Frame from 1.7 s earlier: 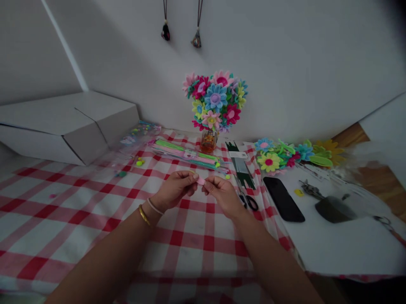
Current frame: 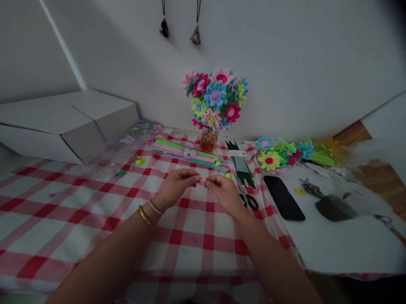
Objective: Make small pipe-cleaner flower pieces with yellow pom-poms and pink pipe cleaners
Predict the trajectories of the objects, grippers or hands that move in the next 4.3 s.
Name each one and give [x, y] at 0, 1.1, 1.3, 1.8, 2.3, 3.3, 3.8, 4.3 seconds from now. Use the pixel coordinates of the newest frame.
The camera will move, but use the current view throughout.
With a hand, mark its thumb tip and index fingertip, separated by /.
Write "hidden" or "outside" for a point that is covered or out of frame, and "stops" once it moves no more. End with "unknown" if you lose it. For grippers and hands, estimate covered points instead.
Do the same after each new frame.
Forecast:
left hand: [201, 178]/[201, 177] [199, 174]/[200, 176] [201, 176]/[202, 178] [201, 179]/[203, 181] [203, 181]/[204, 181] [198, 176]/[200, 178] [203, 182]/[204, 187] [202, 180]/[203, 179]
right hand: [207, 182]/[205, 183] [205, 181]/[204, 179] [206, 181]/[204, 180] [207, 183]/[203, 181] [208, 183]/[208, 190] [209, 184]/[205, 187] [207, 187]/[204, 193] [206, 182]/[206, 180]

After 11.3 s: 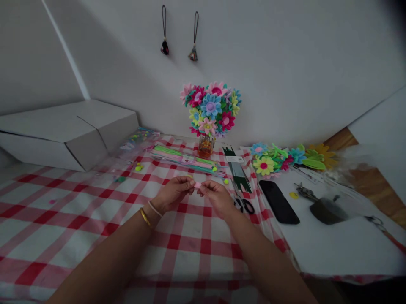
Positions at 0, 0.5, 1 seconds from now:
small pink pipe-cleaner piece: [198, 185] [183, 171] hidden
left hand: [196, 182]/[195, 186] [185, 171]/[186, 173] unknown

